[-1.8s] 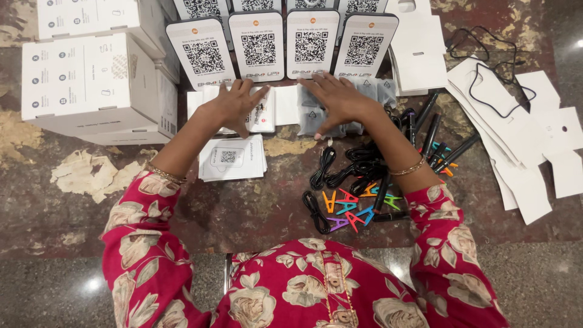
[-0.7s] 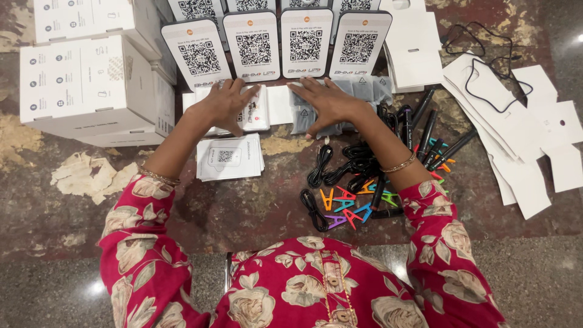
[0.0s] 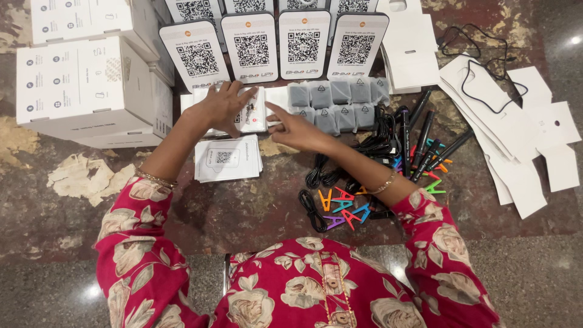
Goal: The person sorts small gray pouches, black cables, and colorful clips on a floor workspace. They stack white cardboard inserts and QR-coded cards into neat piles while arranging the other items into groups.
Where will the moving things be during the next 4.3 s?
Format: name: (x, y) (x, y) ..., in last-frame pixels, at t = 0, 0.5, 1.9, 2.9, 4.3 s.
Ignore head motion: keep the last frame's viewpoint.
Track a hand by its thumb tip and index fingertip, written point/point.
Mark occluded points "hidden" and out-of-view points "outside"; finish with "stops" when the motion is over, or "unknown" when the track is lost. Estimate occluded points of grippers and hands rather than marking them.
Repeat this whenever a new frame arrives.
white rectangular cardboard insert: (479, 102) (479, 102) (479, 102) (507, 94) (521, 39)
left hand: (234, 142)/(254, 88) (234, 137)/(250, 85) (405, 109)/(399, 72) (398, 110)/(401, 86) (398, 110)/(401, 85)
right hand: (271, 136)/(266, 101) (271, 135)/(266, 99) (458, 89)/(469, 75) (473, 79)/(476, 76) (580, 23)/(574, 35)

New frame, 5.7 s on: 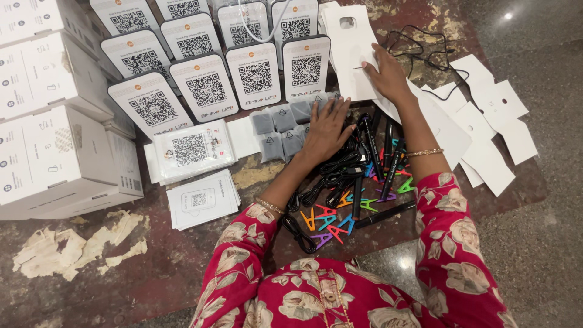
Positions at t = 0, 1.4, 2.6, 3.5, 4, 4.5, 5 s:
white rectangular cardboard insert: (435, 126) (447, 123) (362, 54) (359, 52) (360, 49) (364, 55) (358, 49)
left hand: (353, 127)/(346, 99) (353, 127)/(354, 106) (356, 117)/(345, 89) (370, 75)/(342, 56) (363, 79)/(341, 60) (365, 90)/(342, 68) (363, 93)/(344, 71)
right hand: (364, 64)/(375, 44) (444, 114)/(434, 99) (390, 51)/(389, 48) (372, 54)/(383, 47) (393, 70)/(392, 56) (383, 114)/(381, 78) (389, 98)/(384, 81)

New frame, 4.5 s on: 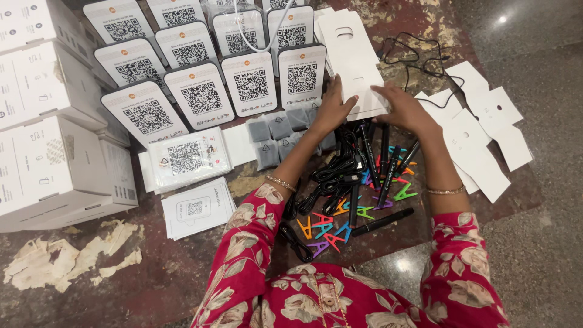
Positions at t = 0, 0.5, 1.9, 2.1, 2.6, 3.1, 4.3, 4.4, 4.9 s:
white rectangular cardboard insert: (355, 66) (349, 60) (344, 53) stops
white T-shaped cardboard insert: (490, 112) (490, 112) (490, 112) (477, 105) (466, 124) (490, 118) (380, 114) stops
left hand: (357, 97)/(335, 74) (356, 100)/(337, 77) (348, 115)/(341, 86) (342, 114)/(337, 89) (341, 111)/(336, 89) (342, 111)/(336, 91) (341, 115)/(340, 107) stops
right hand: (375, 121)/(373, 86) (381, 105)/(376, 88) (413, 97)/(425, 82) (473, 101)/(490, 89) (451, 136)/(471, 125) (514, 139)/(513, 132) (400, 130)/(414, 117) (400, 132)/(412, 119) (404, 136)/(410, 124)

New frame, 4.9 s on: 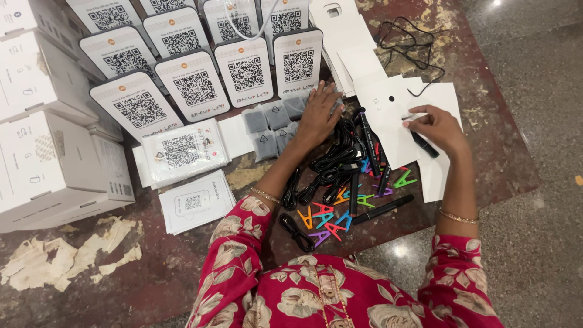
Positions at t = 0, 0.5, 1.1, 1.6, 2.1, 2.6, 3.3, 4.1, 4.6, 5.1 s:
white T-shaped cardboard insert: (381, 103) (393, 102) (371, 26) (345, 40) (346, 38) stops
white T-shaped cardboard insert: (432, 173) (432, 173) (432, 173) (432, 173) (432, 173) (432, 173) (431, 131) (477, 96) (429, 107) (373, 104)
left hand: (341, 107)/(339, 95) (342, 108)/(340, 93) (343, 107)/(334, 83) (345, 112)/(341, 89) (347, 114)/(345, 96) (347, 116)/(347, 98) (348, 114)/(347, 98) (349, 112)/(348, 94) (337, 101)/(347, 91) (353, 130)/(352, 86)
right hand: (406, 126)/(412, 113) (425, 119)/(422, 105) (394, 52)/(394, 41) (370, 58)/(369, 52) (368, 61)/(367, 54) (364, 68)/(367, 55) (408, 130)/(441, 98) (497, 84)/(491, 65) (398, 110)/(383, 107) (367, 99)/(359, 96)

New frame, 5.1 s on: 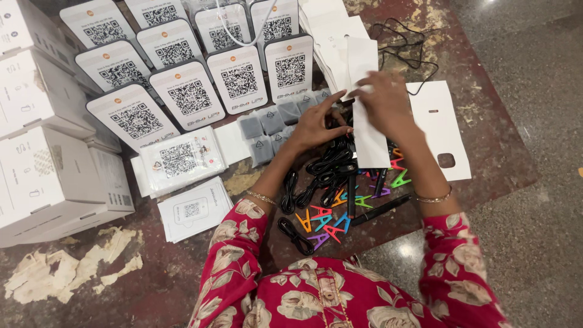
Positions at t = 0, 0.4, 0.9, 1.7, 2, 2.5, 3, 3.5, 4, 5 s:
white T-shaped cardboard insert: (367, 105) (368, 105) (378, 84) (338, 41) (337, 42) (342, 43) (354, 41) stops
white rectangular cardboard insert: (439, 129) (439, 129) (439, 129) (439, 129) (439, 129) (439, 129) (439, 129) (443, 134) (500, 98) (328, 56)
left hand: (350, 132)/(346, 88) (349, 135)/(349, 97) (351, 133)/(348, 95) (344, 113)/(331, 79) (344, 115)/(334, 82) (344, 116)/(337, 84) stops
right hand: (362, 100)/(354, 97) (403, 108)/(411, 96) (419, 83)/(417, 73) (373, 34)/(371, 31) (371, 37)/(371, 33) (335, 65)/(345, 44) (416, 98)/(445, 76) (430, 123)/(467, 111) (521, 82)/(525, 81) (376, 62)/(374, 58)

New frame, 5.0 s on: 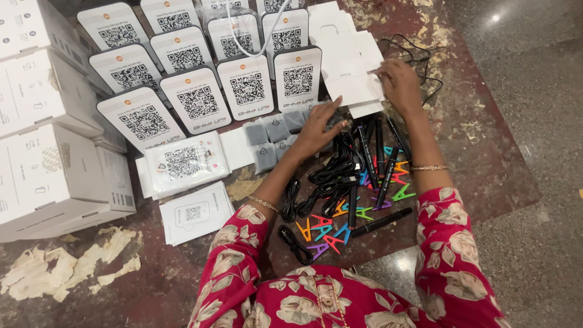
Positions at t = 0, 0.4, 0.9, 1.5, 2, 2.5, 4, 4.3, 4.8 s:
thin loose black cable: (412, 62) (412, 62) (412, 62) (412, 62) (412, 62) (412, 62) (412, 62) (412, 62) (408, 78)
left hand: (346, 124)/(341, 96) (346, 126)/(331, 91) (344, 120)/(333, 90) (343, 121)/(337, 94) (346, 122)/(342, 94) (343, 121)/(333, 93) (359, 115)/(337, 86) (350, 121)/(333, 88) (324, 148)/(322, 119)
right hand: (381, 74)/(379, 70) (352, 108)/(355, 83) (363, 99)/(359, 89) (386, 96)/(377, 75) (386, 95)/(385, 74) (381, 88)/(382, 82) (373, 81)/(378, 74) (378, 90)/(386, 78) (381, 119)/(382, 104)

